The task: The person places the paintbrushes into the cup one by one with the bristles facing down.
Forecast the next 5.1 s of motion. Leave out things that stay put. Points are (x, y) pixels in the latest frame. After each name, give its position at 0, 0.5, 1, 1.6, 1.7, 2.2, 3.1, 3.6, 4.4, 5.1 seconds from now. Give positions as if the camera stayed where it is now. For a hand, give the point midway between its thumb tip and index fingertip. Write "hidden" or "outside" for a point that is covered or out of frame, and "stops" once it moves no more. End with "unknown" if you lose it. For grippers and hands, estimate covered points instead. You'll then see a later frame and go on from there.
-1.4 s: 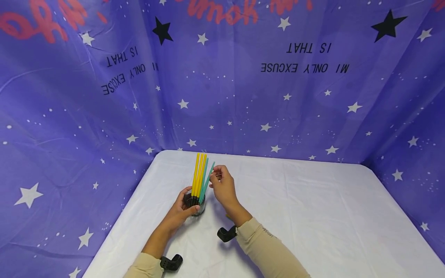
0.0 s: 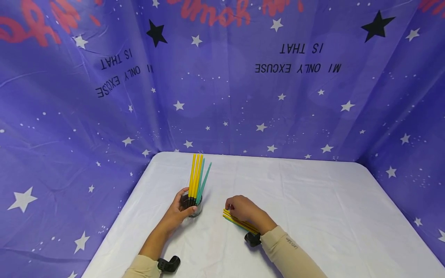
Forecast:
yellow paintbrush: (241, 220) (241, 217) (242, 207) (228, 191) (226, 191) (216, 174) (204, 185) stops
right hand: (229, 213) (229, 208) (228, 193) (222, 174) (222, 171) (223, 158) (209, 172) (213, 188) (229, 216) (229, 209)

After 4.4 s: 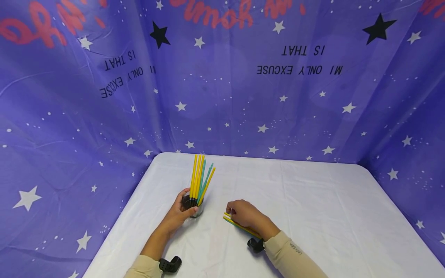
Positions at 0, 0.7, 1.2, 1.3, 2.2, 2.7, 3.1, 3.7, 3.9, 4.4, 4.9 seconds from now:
yellow paintbrush: (243, 224) (243, 219) (239, 209) (236, 206) (218, 179) (210, 182) (206, 187) stops
right hand: (230, 217) (231, 210) (225, 193) (223, 190) (224, 164) (218, 167) (211, 177) (213, 194) (217, 203) (226, 220) (227, 221)

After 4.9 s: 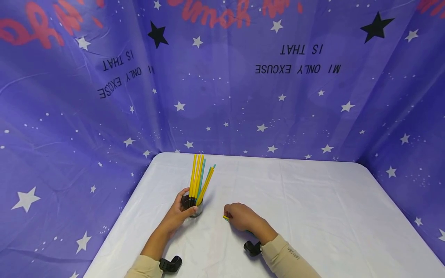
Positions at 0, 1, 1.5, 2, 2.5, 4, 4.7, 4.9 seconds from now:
yellow paintbrush: (241, 226) (239, 207) (225, 193) (218, 178) (208, 185) (207, 189) stops
right hand: (227, 220) (224, 190) (224, 171) (228, 161) (215, 173) (232, 219) (235, 221) (236, 215)

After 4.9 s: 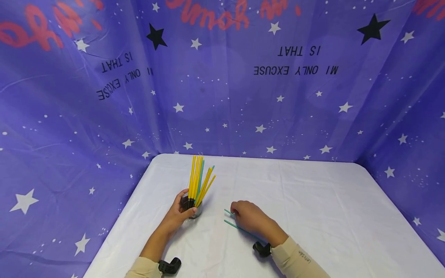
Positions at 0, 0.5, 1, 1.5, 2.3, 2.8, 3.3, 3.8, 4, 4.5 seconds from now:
teal paintbrush: (242, 220) (243, 209) (230, 195) (219, 181) (207, 191) stops
right hand: (235, 216) (232, 197) (230, 178) (227, 171) (210, 187) (214, 200) (225, 212) (232, 227) (233, 226) (231, 219)

